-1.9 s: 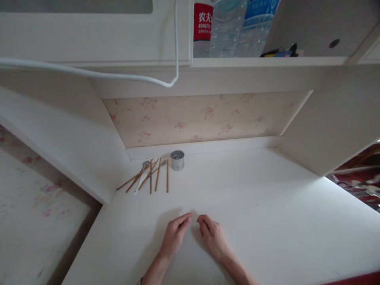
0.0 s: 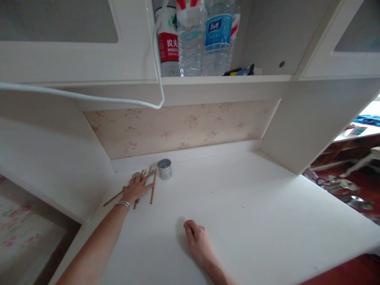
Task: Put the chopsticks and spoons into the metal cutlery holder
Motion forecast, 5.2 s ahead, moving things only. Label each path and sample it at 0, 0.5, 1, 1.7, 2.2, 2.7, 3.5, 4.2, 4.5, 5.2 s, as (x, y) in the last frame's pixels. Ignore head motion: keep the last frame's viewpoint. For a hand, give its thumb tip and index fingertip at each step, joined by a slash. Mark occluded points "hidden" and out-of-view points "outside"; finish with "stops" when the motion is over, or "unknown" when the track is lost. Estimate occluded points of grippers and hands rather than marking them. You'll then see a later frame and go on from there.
metal cutlery holder: (164, 169) (164, 169) (164, 169) (164, 169) (164, 169) (164, 169) (164, 169) (164, 170) (164, 169) (180, 203)
wooden chopstick: (153, 186) (154, 198) (147, 246) (141, 263) (142, 263) (150, 256) (143, 264) stops
wooden chopstick: (148, 173) (149, 182) (150, 203) (148, 211) (149, 206) (145, 216) (139, 222) (138, 227) (138, 225) (134, 254)
wooden chopstick: (138, 200) (134, 222) (125, 246) outside outside hidden hidden hidden hidden (124, 263)
wooden chopstick: (135, 203) (139, 209) (143, 215) (139, 222) (140, 220) (141, 218) hidden hidden hidden (124, 259)
wooden chopstick: (118, 195) (119, 204) (102, 249) (95, 256) (99, 248) (105, 243) stops
wooden chopstick: (117, 208) (120, 215) (94, 270) (85, 278) (102, 260) (109, 253) stops
short metal spoon: (135, 176) (141, 183) (133, 218) (122, 233) (112, 245) (119, 234) stops
long metal spoon: (150, 176) (152, 183) (151, 220) (144, 239) (153, 230) (152, 239) (148, 231) (149, 233) (149, 231) (139, 247)
white ceramic spoon: hidden hidden hidden hidden hidden (109, 262) (114, 255) stops
left hand: (153, 183)/(149, 176) (155, 194)/(152, 185) (148, 243)/(150, 224) (148, 241)/(151, 222) (156, 220)/(159, 213) (153, 238)/(156, 226) (150, 235)/(153, 230) (149, 235)/(152, 227) (148, 234)/(151, 224) outside/(156, 282)
right hand: (188, 224)/(183, 229) (187, 226)/(182, 230) (184, 235)/(180, 240) (183, 237)/(179, 241) (184, 237)/(179, 241) (183, 237)/(179, 241) (182, 235)/(178, 239) (166, 182)/(166, 171) (163, 178)/(165, 173) (184, 207)/(184, 204)

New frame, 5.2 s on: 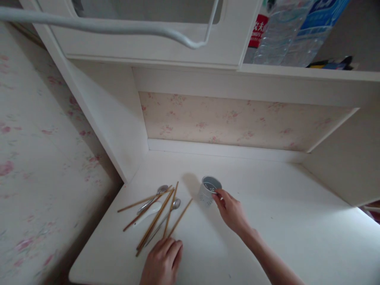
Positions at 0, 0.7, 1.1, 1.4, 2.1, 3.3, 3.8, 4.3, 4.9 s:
metal cutlery holder: (208, 191) (212, 201) stops
wooden chopstick: (177, 223) (181, 219) (195, 194) (209, 169) (214, 184) (211, 182) stops
wooden chopstick: (170, 210) (170, 210) (170, 210) (170, 210) (170, 210) (170, 210) (168, 216) (172, 207) (176, 197)
left hand: (179, 248)/(184, 247) (177, 224)/(178, 226) (196, 193)/(195, 196) (212, 173)/(209, 175) (215, 188)/(214, 188) (204, 254)/(203, 265) (205, 252)/(202, 263) (207, 254)/(203, 264) (207, 255)/(204, 265)
right hand: (214, 196)/(214, 193) (226, 220)/(226, 211) (236, 231)/(231, 226) (238, 230)/(232, 227) (236, 230)/(230, 229) (174, 207)/(172, 209) (173, 192)/(172, 187) unknown

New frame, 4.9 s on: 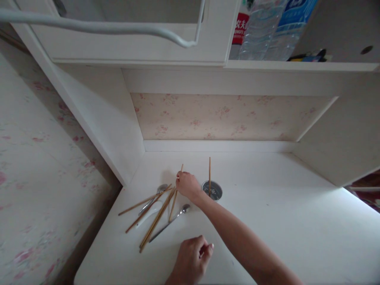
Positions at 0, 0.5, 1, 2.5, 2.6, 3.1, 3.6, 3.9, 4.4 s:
wooden chopstick: (176, 194) (188, 166) (221, 166) (211, 176) stops
wooden chopstick: (158, 220) (158, 220) (158, 220) (158, 220) (158, 220) (158, 220) (158, 220) (164, 207) (164, 210)
left hand: (210, 245)/(208, 255) (211, 246)/(208, 257) (211, 246)/(208, 256) (212, 246)/(209, 255) (212, 246)/(209, 255) (212, 246)/(209, 255) (208, 244)/(205, 255) (167, 213)/(166, 218) (162, 215)/(161, 218)
right hand: (179, 179)/(178, 178) (187, 160)/(188, 154) (221, 155)/(218, 153) (208, 169)/(206, 171) (209, 169)/(206, 171) (209, 171)/(207, 172) (220, 173)/(217, 172) (229, 195)/(225, 197) (226, 203)/(222, 207)

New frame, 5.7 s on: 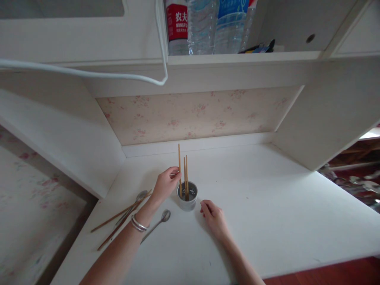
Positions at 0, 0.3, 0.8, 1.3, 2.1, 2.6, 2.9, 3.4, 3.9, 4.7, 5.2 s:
wooden chopstick: (180, 170) (184, 174) (183, 177) (183, 178) (183, 178) (183, 178) (183, 178) (183, 178) (183, 178) hidden hidden
wooden chopstick: (131, 229) (131, 229) (131, 229) (131, 229) (131, 229) (138, 227) (142, 215) (186, 166) (190, 170) (188, 177) (189, 177)
left hand: (182, 173)/(181, 170) (184, 176)/(185, 177) (184, 180)/(185, 181) (182, 182)/(180, 180) (179, 241)/(184, 237) (175, 240)/(178, 243) (176, 237)/(176, 245) (180, 237)/(177, 246) (180, 238)/(177, 247) (181, 239)/(178, 247) (167, 229)/(164, 235)
right hand: (203, 203)/(199, 207) (203, 203)/(199, 207) (203, 203)/(199, 207) (203, 203)/(199, 208) (147, 221)/(143, 224) (146, 220)/(146, 224) (150, 212)/(145, 213) (183, 171)/(189, 158) (189, 170)/(188, 171) (189, 178)/(187, 178) (201, 185)/(199, 185)

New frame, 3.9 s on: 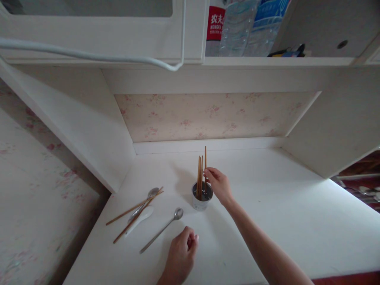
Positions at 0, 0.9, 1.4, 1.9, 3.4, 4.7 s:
wooden chopstick: (133, 209) (133, 209) (133, 209) (140, 206) (197, 173) (197, 177)
left hand: (196, 237)/(193, 245) (197, 238)/(194, 246) (185, 226)/(182, 232) (141, 207)/(143, 208) (199, 174)/(199, 175) (195, 240)/(197, 246)
right hand: (206, 170)/(203, 171) (205, 177)/(201, 178) (217, 185)/(212, 186) (220, 195)/(217, 195) (222, 194)/(216, 199) (156, 211)/(153, 216)

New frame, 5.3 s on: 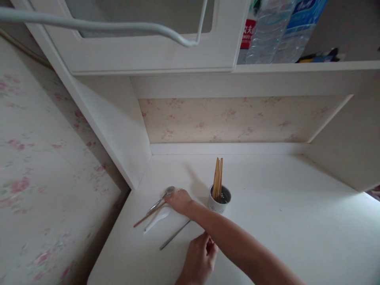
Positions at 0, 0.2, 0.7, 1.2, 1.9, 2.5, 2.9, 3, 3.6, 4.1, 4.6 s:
wooden chopstick: (156, 210) (164, 200) (229, 166) (228, 175) (222, 178) stops
short metal spoon: (161, 200) (161, 200) (161, 200) (161, 200) (161, 200) (165, 194) (184, 178) (197, 175) (214, 187) stops
left hand: (213, 244)/(217, 245) (214, 243)/(217, 247) (218, 244)/(220, 248) (219, 243)/(220, 249) (220, 245)/(221, 251) (169, 196)/(167, 197) (189, 175)/(185, 181) (202, 171)/(197, 176) (214, 189)/(207, 187) (191, 225)/(191, 222) (188, 227)/(190, 231)
right hand: (170, 200)/(169, 202) (175, 195)/(172, 196) (234, 160)/(238, 149) (228, 171)/(225, 169) (226, 179)/(221, 176) (241, 199)/(234, 200) (241, 199)/(233, 200) (240, 199)/(233, 200) (240, 199)/(234, 200) (244, 204)/(238, 206) (219, 227)/(215, 232)

